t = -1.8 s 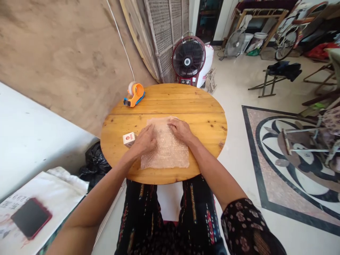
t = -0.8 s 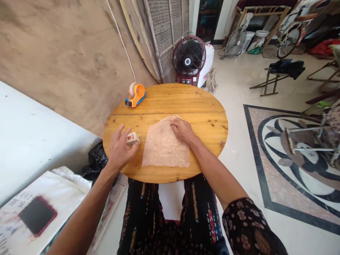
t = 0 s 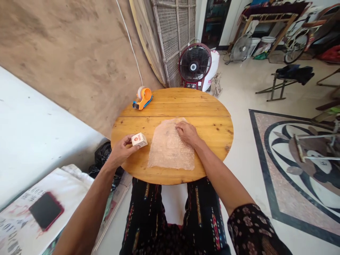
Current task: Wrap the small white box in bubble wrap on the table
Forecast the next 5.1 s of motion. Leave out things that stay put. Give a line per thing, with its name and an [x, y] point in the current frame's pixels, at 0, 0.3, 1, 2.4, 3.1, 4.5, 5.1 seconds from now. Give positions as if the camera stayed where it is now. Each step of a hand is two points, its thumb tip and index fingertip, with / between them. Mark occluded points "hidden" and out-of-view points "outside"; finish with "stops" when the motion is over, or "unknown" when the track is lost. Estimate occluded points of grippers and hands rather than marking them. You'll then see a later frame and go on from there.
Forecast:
small white box: [139, 140] [158, 142] [170, 139] stops
pinkish bubble wrap sheet: [171, 147] [171, 147] [171, 147] [173, 147] [171, 148] [162, 141] [165, 140]
left hand: [140, 145]/[139, 137] [156, 149]/[158, 137] [166, 146]/[171, 133] [167, 147]/[172, 132] [167, 146]/[171, 133] [160, 139]/[167, 135] [165, 139]/[165, 140]
right hand: [179, 128]/[174, 128] [179, 128]/[174, 128] [179, 128]/[174, 128] [178, 128]/[174, 128] [179, 129]/[174, 129] [177, 143]/[172, 144] [179, 137]/[185, 144]

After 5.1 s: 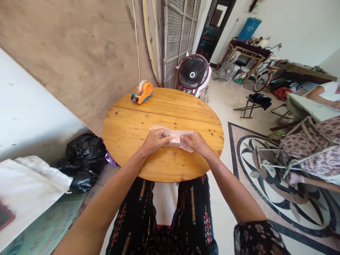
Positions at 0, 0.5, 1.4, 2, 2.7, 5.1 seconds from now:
pinkish bubble wrap sheet: [174, 138] [175, 138] [175, 138] [173, 137] [167, 137] [166, 135]
left hand: [171, 137]/[169, 138] [170, 137]/[169, 136] [170, 137]/[170, 134] [171, 136]/[168, 135] [159, 136]/[155, 133] [167, 132]/[164, 132]
right hand: [183, 137]/[188, 144] [182, 136]/[182, 139] [187, 139]/[182, 134] [177, 142]/[171, 138] [176, 139]/[172, 140] [174, 140]/[168, 139]

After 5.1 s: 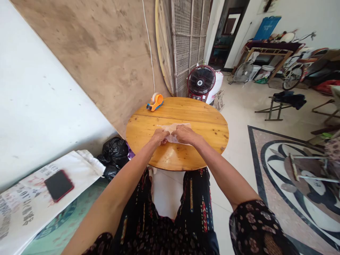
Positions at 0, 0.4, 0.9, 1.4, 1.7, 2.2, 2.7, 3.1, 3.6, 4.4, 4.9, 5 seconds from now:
left hand: [172, 131]/[170, 132] [174, 132]/[172, 133] [175, 133]/[172, 134] [169, 131]/[168, 132] [168, 134]/[165, 136] [168, 135]/[165, 135] [170, 133]/[168, 134] [174, 132]/[171, 133] [173, 131]/[174, 131] [175, 133]/[175, 133] stops
right hand: [176, 136]/[172, 136] [177, 135]/[175, 134] [178, 135]/[176, 133] [178, 135]/[176, 135] [178, 136]/[176, 135] [178, 135]/[177, 136] [178, 135]/[176, 136] [178, 135]/[176, 133] [178, 136]/[175, 132] [179, 136]/[175, 132] [179, 136]/[175, 131] [178, 137]/[174, 129]

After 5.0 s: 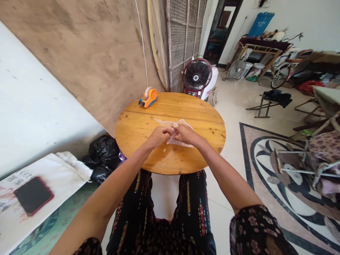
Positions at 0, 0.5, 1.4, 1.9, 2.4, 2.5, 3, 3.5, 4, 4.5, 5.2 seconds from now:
pinkish bubble wrap sheet: [174, 132] [175, 132] [176, 132] [177, 133] [180, 134] stops
left hand: [169, 136]/[174, 135] [172, 138]/[176, 138] [172, 139]/[177, 139] stops
right hand: [175, 137]/[171, 128] [175, 137]/[171, 128] [175, 139]/[171, 127] [182, 135]/[177, 130] [189, 137]/[186, 134] [190, 138]/[187, 134] [190, 138]/[194, 133] [192, 133]/[191, 136] [189, 139]/[190, 141] [186, 139]/[188, 142] [185, 139]/[186, 142]

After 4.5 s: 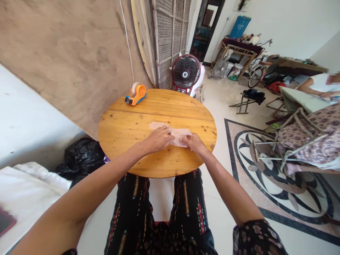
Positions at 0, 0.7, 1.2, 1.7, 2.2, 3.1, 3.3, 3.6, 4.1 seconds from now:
pinkish bubble wrap sheet: [175, 135] [175, 135] [173, 135] [171, 132] [168, 130] [167, 133] [166, 132] stops
left hand: [166, 140]/[172, 141] [166, 140]/[172, 141] [167, 141]/[173, 141] [165, 140]/[172, 133] [164, 140]/[176, 128] [163, 142]/[170, 133] [164, 142]/[170, 136] [164, 142]/[170, 138] [162, 142]/[165, 136]
right hand: [181, 138]/[182, 141] [179, 138]/[180, 141] [177, 136]/[176, 138] [172, 133]/[172, 136] [172, 136]/[170, 137] [170, 138]/[166, 135] [170, 139]/[166, 135] [170, 139]/[167, 133] [169, 139]/[167, 136]

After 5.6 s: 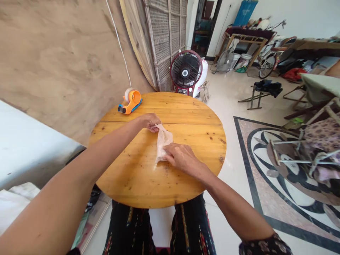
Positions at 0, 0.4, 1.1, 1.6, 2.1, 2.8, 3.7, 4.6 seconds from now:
left hand: [164, 127]/[162, 127] [147, 125]/[148, 127] [164, 137]/[166, 136] [164, 136]/[166, 140] [166, 141]/[167, 143] [163, 138]/[162, 146] [161, 153]/[163, 152] [164, 151]/[164, 155]
right hand: [166, 156]/[164, 152] [167, 156]/[168, 156] [167, 156]/[166, 155] [165, 156]/[164, 154] [165, 156]/[167, 157] [165, 156]/[164, 154] [169, 155]/[162, 151] [163, 134]/[165, 128]

